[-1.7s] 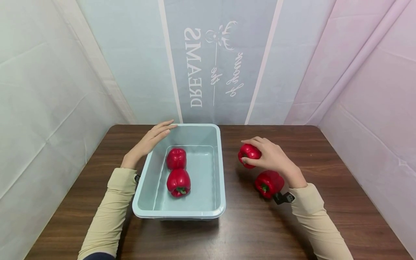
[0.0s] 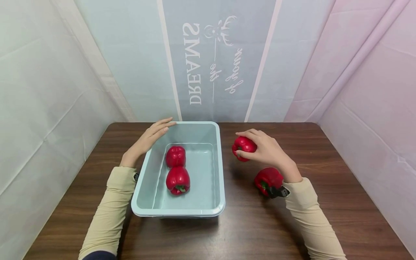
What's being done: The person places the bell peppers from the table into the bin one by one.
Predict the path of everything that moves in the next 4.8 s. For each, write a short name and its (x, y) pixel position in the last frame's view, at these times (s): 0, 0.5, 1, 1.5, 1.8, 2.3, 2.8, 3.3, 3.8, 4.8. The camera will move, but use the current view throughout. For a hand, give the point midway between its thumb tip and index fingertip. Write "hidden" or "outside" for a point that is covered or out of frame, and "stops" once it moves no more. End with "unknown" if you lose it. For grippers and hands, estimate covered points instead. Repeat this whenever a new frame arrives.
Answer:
red bell pepper: (244, 148) (243, 148) (242, 146) (241, 144) (240, 142) (238, 140) stops
right hand: (240, 145) (239, 144) (238, 143) (237, 141) (236, 139) (234, 137) (234, 137) (234, 138) (233, 137) (232, 135)

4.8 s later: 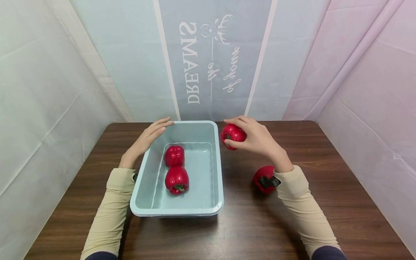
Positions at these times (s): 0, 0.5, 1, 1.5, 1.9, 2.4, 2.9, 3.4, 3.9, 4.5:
red bell pepper: (233, 137) (231, 136) (230, 135) (229, 133) (227, 129) (223, 124) (220, 124) (217, 126) (215, 131) (215, 135)
right hand: (229, 133) (227, 132) (225, 131) (224, 129) (223, 126) (218, 121) (215, 120) (212, 123) (210, 127) (209, 132)

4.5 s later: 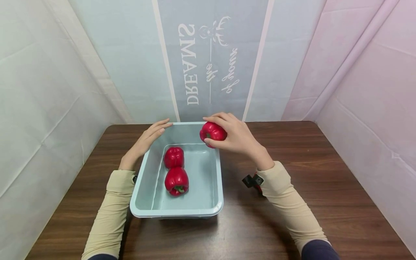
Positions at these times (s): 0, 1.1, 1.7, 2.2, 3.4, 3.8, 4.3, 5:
red bell pepper: (213, 134) (206, 128) (205, 128) (204, 131) (199, 137) stops
right hand: (208, 131) (201, 125) (199, 125) (198, 130) (193, 135) stops

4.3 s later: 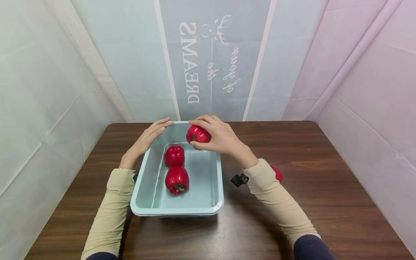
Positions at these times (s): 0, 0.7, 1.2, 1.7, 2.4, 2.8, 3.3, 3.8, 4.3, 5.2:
red bell pepper: (199, 136) (199, 137) (194, 157) stops
right hand: (193, 134) (192, 136) (194, 130) (202, 130) (210, 131) (213, 133) (218, 134) (224, 133) (228, 133) (230, 137)

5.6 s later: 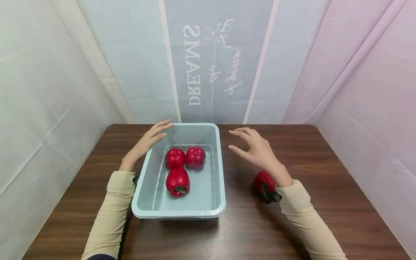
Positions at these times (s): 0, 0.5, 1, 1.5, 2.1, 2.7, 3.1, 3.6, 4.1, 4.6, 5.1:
right hand: (233, 140) (236, 142) (236, 142) (236, 142) (238, 143) (241, 144) (243, 145) (244, 146) (244, 148) (246, 150) (246, 151)

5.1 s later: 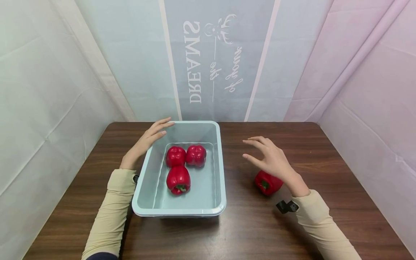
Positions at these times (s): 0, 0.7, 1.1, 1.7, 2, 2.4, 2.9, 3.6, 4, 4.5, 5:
right hand: (247, 150) (248, 152) (248, 153) (250, 155) (251, 156) (252, 157) (253, 159) (253, 162) (254, 163) (255, 165) (255, 168)

